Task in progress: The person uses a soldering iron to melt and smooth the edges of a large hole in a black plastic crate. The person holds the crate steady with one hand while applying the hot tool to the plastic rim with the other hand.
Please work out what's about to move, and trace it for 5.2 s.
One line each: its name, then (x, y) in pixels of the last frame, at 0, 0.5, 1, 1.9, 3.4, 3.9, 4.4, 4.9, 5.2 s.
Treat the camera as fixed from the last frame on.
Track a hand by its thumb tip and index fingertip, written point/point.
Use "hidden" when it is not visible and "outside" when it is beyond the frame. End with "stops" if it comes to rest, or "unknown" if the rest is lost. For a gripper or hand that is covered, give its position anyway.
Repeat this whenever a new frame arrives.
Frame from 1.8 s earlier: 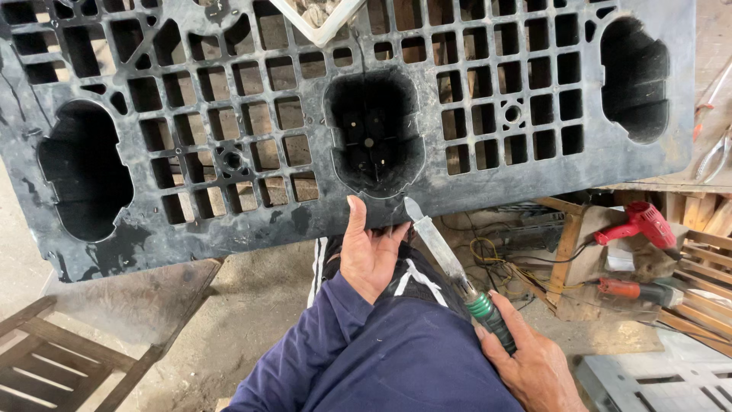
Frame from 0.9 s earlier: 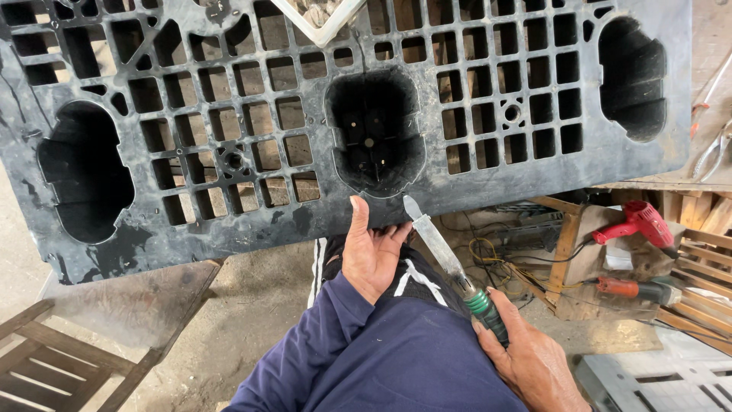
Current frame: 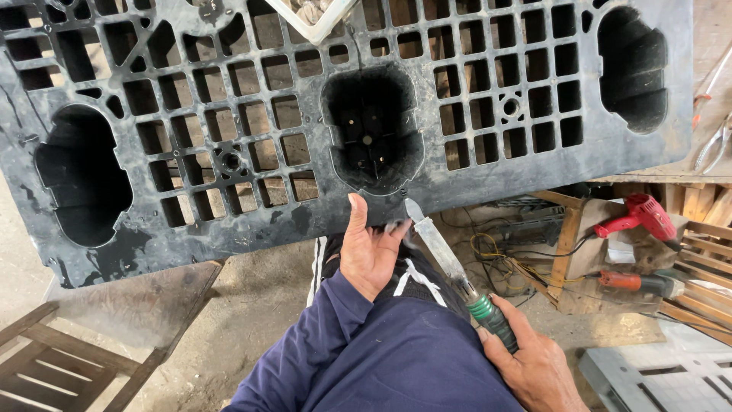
soldering iron with green handle: (465, 290) (463, 288) (460, 288) (459, 285) (450, 291) (456, 286) (460, 287) (451, 298) (443, 299)
right hand: (479, 331)/(496, 295) (480, 333)/(497, 294) (479, 328)/(493, 288) (475, 326)/(489, 291) (461, 333)/(482, 296) (473, 328)/(487, 285) (473, 326)/(487, 295) (461, 341)/(479, 311) (452, 343)/(472, 311)

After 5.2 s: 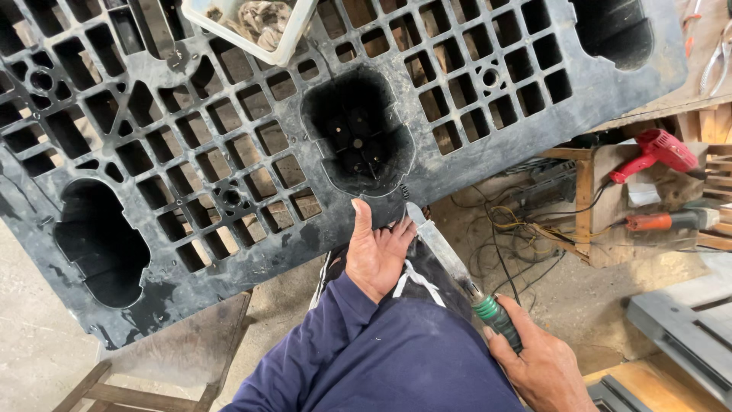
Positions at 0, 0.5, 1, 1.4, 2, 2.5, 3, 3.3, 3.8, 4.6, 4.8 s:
soldering iron with green handle: (470, 290) (468, 288) (470, 286) (472, 283) (484, 278) (483, 280) (485, 278) (486, 277) (490, 273) (514, 258) (510, 258)
left hand: (355, 208)/(392, 202) (354, 209)/(389, 204) (356, 209)/(390, 208) (359, 211)/(389, 209) (360, 209)/(394, 198) (360, 207)/(393, 199) (361, 208)/(392, 204) (362, 208)/(392, 202) (361, 210)/(394, 199) (383, 208)/(393, 192) (381, 206)/(392, 195)
right hand: (488, 331)/(502, 295) (486, 329)/(499, 287) (488, 326)/(503, 287) (490, 321)/(502, 280) (503, 313)/(512, 286) (506, 318)/(514, 288) (507, 318)/(520, 281) (508, 315)/(516, 274) (516, 309)/(521, 267) (542, 295)/(543, 262) (542, 294)/(541, 260)

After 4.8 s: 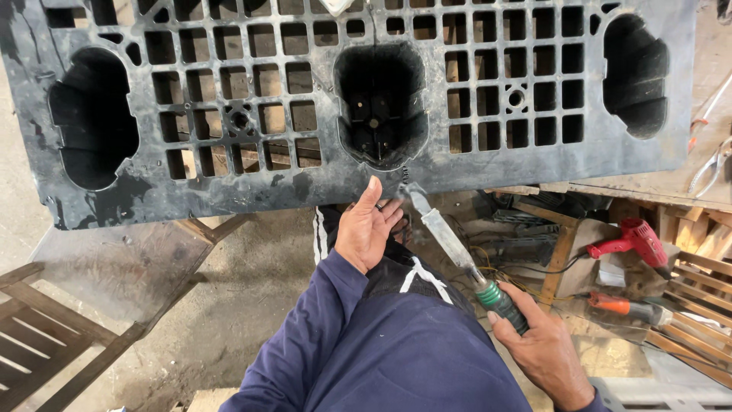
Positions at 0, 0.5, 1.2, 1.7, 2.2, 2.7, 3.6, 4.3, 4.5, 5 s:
soldering iron with green handle: (475, 274) (470, 273) (468, 273) (468, 272) (466, 267) (462, 277) (457, 273) (458, 267) (461, 265) (459, 259)
left hand: (372, 182)/(384, 181) (375, 181)/(392, 178) (375, 184)/(390, 184) (375, 185)/(390, 184) (383, 216)/(369, 161) (388, 195)/(377, 159) stops
right hand: (493, 316)/(502, 284) (483, 312)/(499, 280) (484, 311)/(497, 272) (486, 311)/(497, 272) (479, 302)/(494, 269) (474, 319)/(488, 287) (471, 315)/(490, 279) (474, 308)/(489, 264) (476, 304)/(491, 262) (472, 294)/(485, 262)

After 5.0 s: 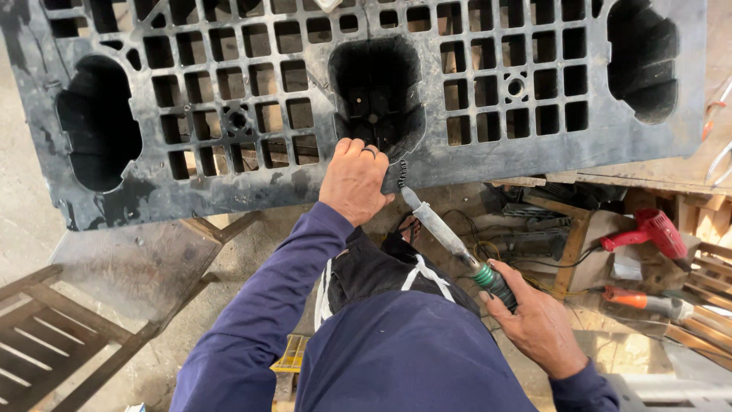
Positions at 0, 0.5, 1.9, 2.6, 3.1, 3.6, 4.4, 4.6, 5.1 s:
soldering iron with green handle: (469, 262) (470, 261) (476, 259) (436, 258) (413, 252) (405, 254) (389, 259) (390, 258) (397, 269)
left hand: (392, 199)/(377, 168) (384, 188)/(368, 151) (365, 198)/(340, 128) (355, 199)/(333, 128) (349, 202)/(328, 129) (348, 198)/(331, 129) (340, 202)/(344, 139) stops
right hand: (484, 297)/(496, 264) (485, 299)/(493, 268) (490, 297)/(504, 267) (450, 299)/(464, 274) (421, 292)/(438, 268) (413, 296)/(431, 271) (388, 301)/(410, 280) (392, 301)/(408, 282) (400, 307)/(418, 290)

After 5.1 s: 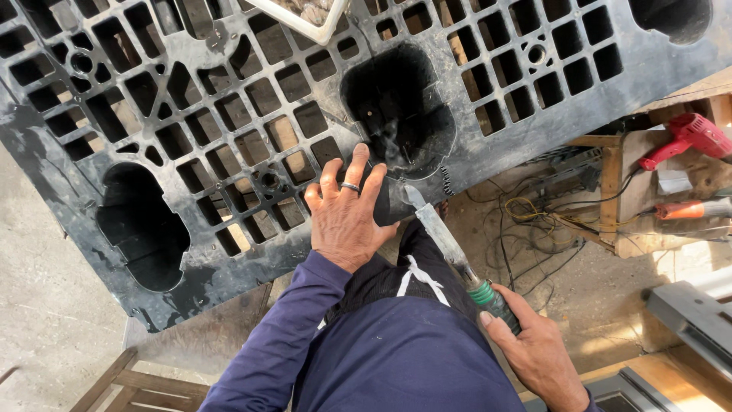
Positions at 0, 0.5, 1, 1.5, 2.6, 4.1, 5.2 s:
left hand: (396, 230)/(381, 167) (397, 231)/(381, 169) (400, 227)/(379, 164) (408, 223)/(371, 150) stops
right hand: (484, 313)/(494, 288) (484, 310)/(498, 285) (477, 307)/(492, 278) (474, 306)/(488, 277) (484, 311)/(499, 282) (495, 306)/(498, 277) (489, 306)/(503, 274)

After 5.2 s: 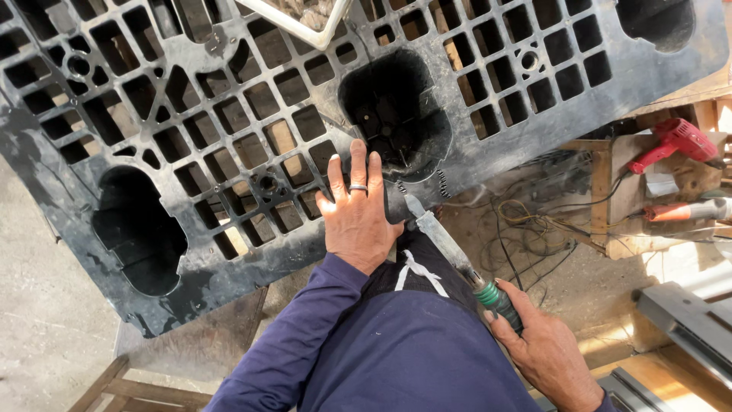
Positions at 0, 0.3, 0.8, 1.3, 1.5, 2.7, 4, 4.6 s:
soldering iron with green handle: (472, 277) (469, 276) (467, 275) (474, 281) (473, 279) (469, 273) (420, 294) (420, 289)
left hand: (403, 227)/(373, 155) (404, 226)/(373, 154) (405, 226)/(373, 154) (407, 223)/(373, 152) (405, 225)/(374, 152) (385, 238)/(376, 164) (401, 133)/(369, 140) (400, 135)/(368, 142)
right hand: (487, 310)/(501, 279) (487, 314)/(497, 278) (483, 310)/(494, 277) (491, 322)/(500, 292) (490, 319)/(498, 291) (489, 313)/(495, 281) (418, 336)/(440, 313) (418, 329)/(441, 307)

